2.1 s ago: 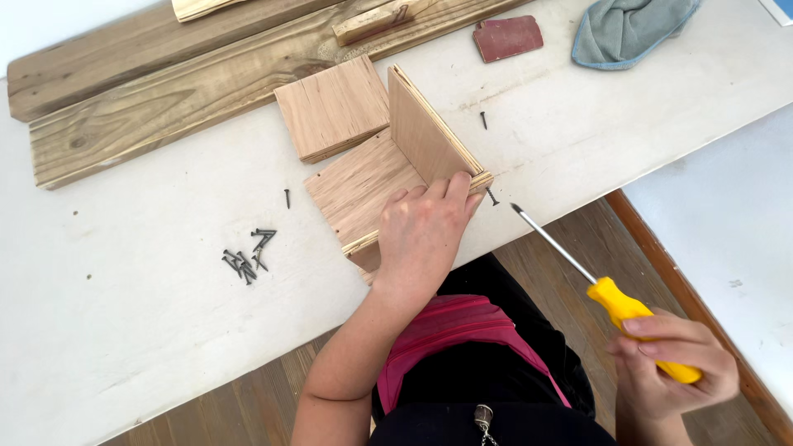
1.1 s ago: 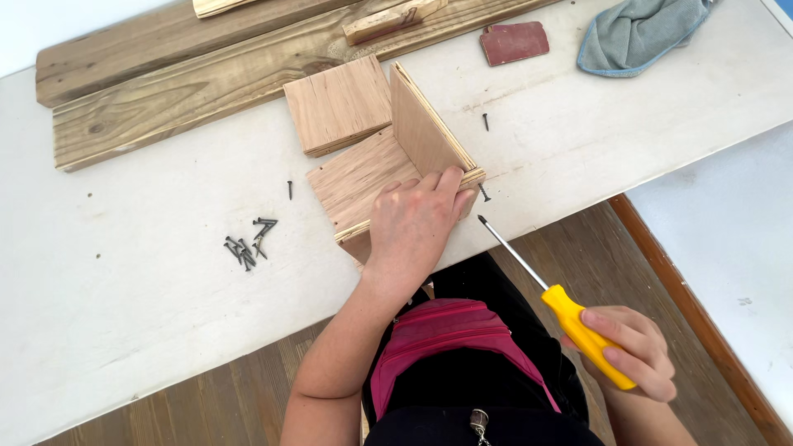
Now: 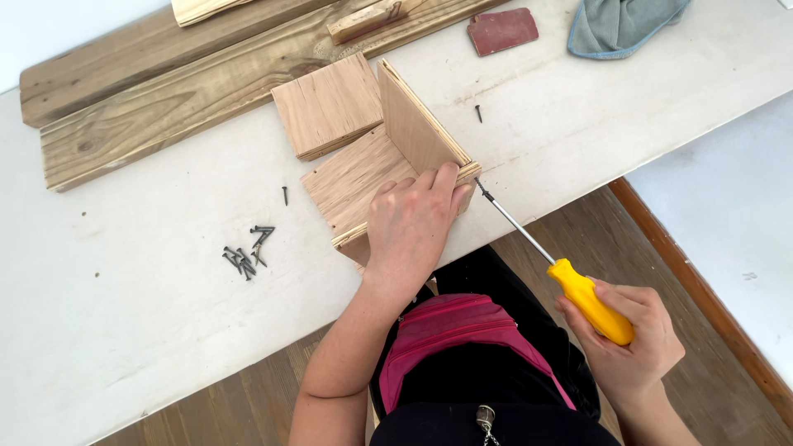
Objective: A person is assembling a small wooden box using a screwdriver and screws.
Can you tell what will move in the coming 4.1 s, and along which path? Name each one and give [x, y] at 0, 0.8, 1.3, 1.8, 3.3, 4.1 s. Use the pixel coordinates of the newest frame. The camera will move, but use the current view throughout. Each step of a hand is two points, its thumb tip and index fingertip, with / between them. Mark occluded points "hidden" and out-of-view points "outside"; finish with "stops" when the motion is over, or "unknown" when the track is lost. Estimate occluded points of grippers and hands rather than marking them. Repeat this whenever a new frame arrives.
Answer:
right hand: [556, 301]/[602, 291] [558, 300]/[564, 284] [570, 295]/[589, 266] [569, 308]/[589, 280] [594, 291]/[609, 270] [569, 301]/[605, 284]

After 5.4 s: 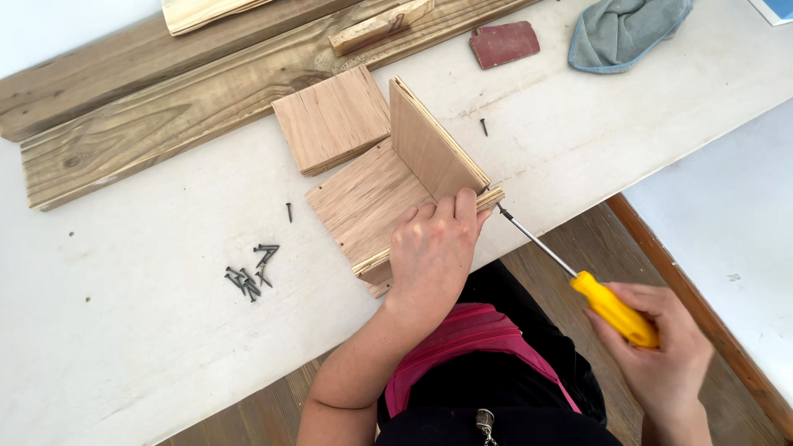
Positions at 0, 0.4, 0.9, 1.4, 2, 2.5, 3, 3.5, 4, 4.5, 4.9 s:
yellow-handled screwdriver: [585, 284] [584, 284] [581, 285] [574, 286] [569, 284] [584, 284] [584, 285] [587, 283] [584, 283] [585, 282] [580, 273]
dark screw: [499, 207] [500, 208] [501, 208] [500, 208] [501, 210] [511, 226] [506, 234] [506, 232] [504, 231] [503, 231] [500, 219]
left hand: [491, 208]/[459, 220] [490, 210]/[460, 223] [492, 210]/[462, 225] [492, 212]/[461, 224] [494, 213]/[464, 225] [474, 198]/[464, 219] [455, 206]/[460, 221] [463, 202]/[461, 218] [466, 209]/[461, 232] [473, 216]/[461, 229] [452, 209]/[460, 230]
right hand: [587, 314]/[617, 292] [588, 318]/[620, 291] [597, 311]/[603, 289] [592, 305]/[586, 288] [596, 302]/[582, 287] [583, 312]/[610, 289] [586, 313]/[611, 288] [590, 310]/[614, 286] [590, 311]/[612, 288] [592, 309]/[614, 282] [589, 299]/[613, 272]

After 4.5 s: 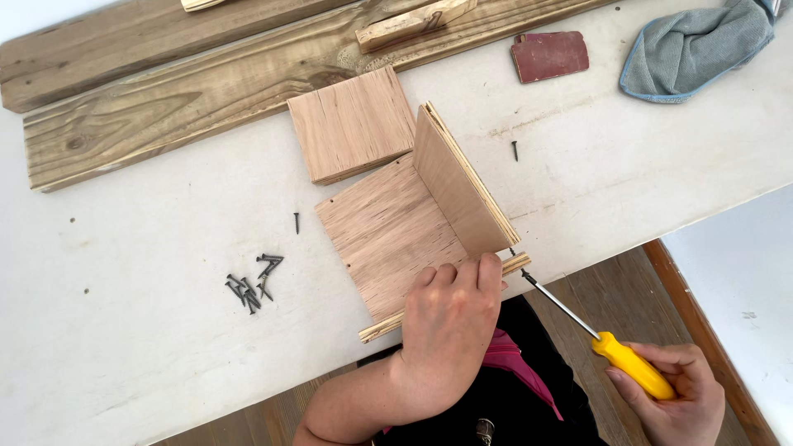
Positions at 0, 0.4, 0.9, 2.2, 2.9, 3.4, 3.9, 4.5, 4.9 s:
yellow-handled screwdriver: [605, 343] [603, 340] [593, 354] [620, 344] [614, 348] [614, 346] [605, 340] [580, 338] [607, 335]
dark screw: [523, 271] [523, 264] [522, 263] [523, 258] [524, 256] stops
left hand: [495, 269]/[481, 287] [474, 260]/[481, 289] [504, 272]/[480, 285] stops
right hand: [609, 374]/[638, 350] [609, 369]/[641, 348] [586, 401]/[631, 364] [661, 374]/[667, 351] [614, 380]/[663, 378] [615, 379]/[659, 362] [603, 372]/[634, 346] [607, 360]/[593, 327] [605, 367]/[640, 342]

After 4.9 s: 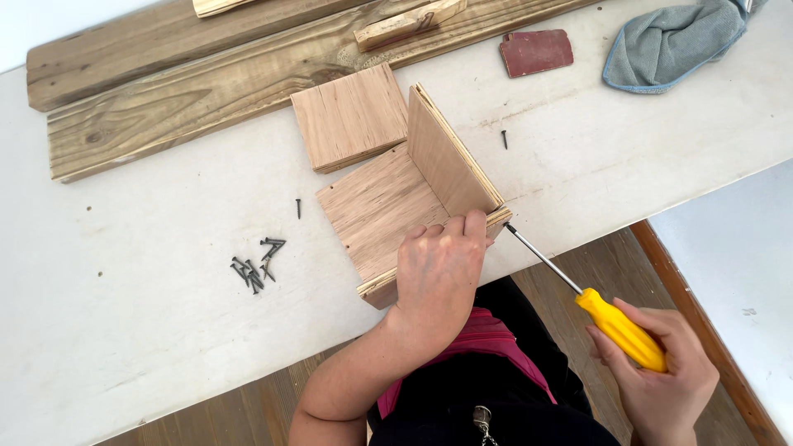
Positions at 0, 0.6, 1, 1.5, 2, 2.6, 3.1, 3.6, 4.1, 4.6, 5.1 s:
yellow-handled screwdriver: [589, 300] [576, 299] [583, 299] [578, 299] [580, 299] [651, 253] [542, 228] [537, 231] [530, 230] [666, 302] [591, 312]
left hand: [489, 244]/[468, 244] [487, 236]/[467, 240] [486, 240]/[468, 242] [485, 239]/[469, 241] [487, 240]/[468, 240] [485, 240]/[465, 243] [405, 309]/[319, 294] [402, 288]/[397, 268] [413, 289]/[406, 270] stops
right hand: [587, 330]/[619, 304] [580, 327]/[592, 299] [581, 328]/[621, 314] [573, 323]/[605, 307] [579, 323]/[609, 307] [582, 285]/[598, 271] [490, 247]/[514, 249] [483, 249]/[508, 251] [481, 248]/[507, 249] [676, 330]/[709, 322] [614, 359]/[638, 359]

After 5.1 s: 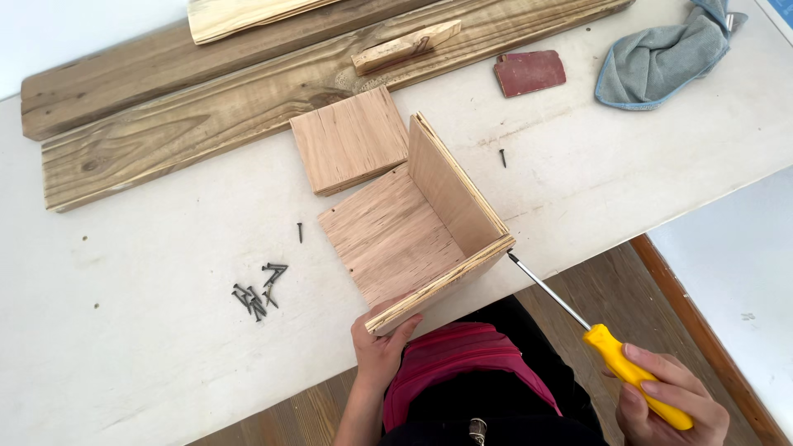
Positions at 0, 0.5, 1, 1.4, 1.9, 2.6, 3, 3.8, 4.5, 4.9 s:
yellow-handled screwdriver: [600, 338] [596, 339] [609, 325] [601, 323] [594, 323] [585, 325] [594, 319] [588, 329] [552, 206] [537, 188]
partly assembled plywood box: [418, 228] [418, 227] [419, 228] [419, 228] [421, 227] [419, 228] [418, 228] [421, 227] [413, 232] [427, 259]
left hand: [419, 318]/[411, 297] [419, 318]/[412, 297] [421, 318]/[416, 298] [421, 317]/[416, 297] [425, 316]/[418, 296] [422, 317]/[418, 298] [424, 318]/[416, 297] [425, 317]/[415, 296] [420, 328]/[418, 301] [451, 360]/[463, 309]
right hand: [626, 386]/[650, 387] [602, 374]/[633, 384] [625, 370]/[645, 347] [631, 369]/[647, 341] [643, 357]/[615, 329] [609, 368]/[599, 336] [629, 340]/[603, 349] [620, 337]/[577, 354] [553, 222]/[562, 208] [537, 202]/[550, 189]

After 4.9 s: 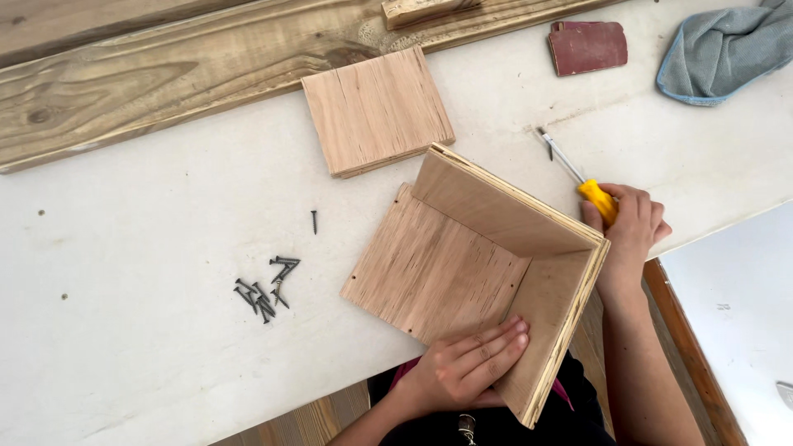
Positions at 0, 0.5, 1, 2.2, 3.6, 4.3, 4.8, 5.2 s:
partly assembled plywood box: [483, 275] [478, 274] [480, 270] [450, 233] [439, 155] [459, 151] [512, 218] [516, 246]
dark screw: hidden hidden hidden [555, 131] [503, 6] [536, 64] [558, 103] [532, 133]
left hand: [517, 401]/[525, 338] [522, 377]/[525, 338] [535, 385]/[529, 342] [394, 285]/[405, 265] [390, 229]/[359, 102] [455, 222]/[341, 60] [511, 365]/[402, 189] [518, 376]/[406, 214]
right hand: [586, 203]/[601, 188] [568, 251]/[563, 249] [538, 297]/[541, 251] [519, 282]/[541, 245] [538, 155]/[566, 100] [595, 133]/[588, 91] [646, 213]/[658, 183] [653, 209]/[639, 184]

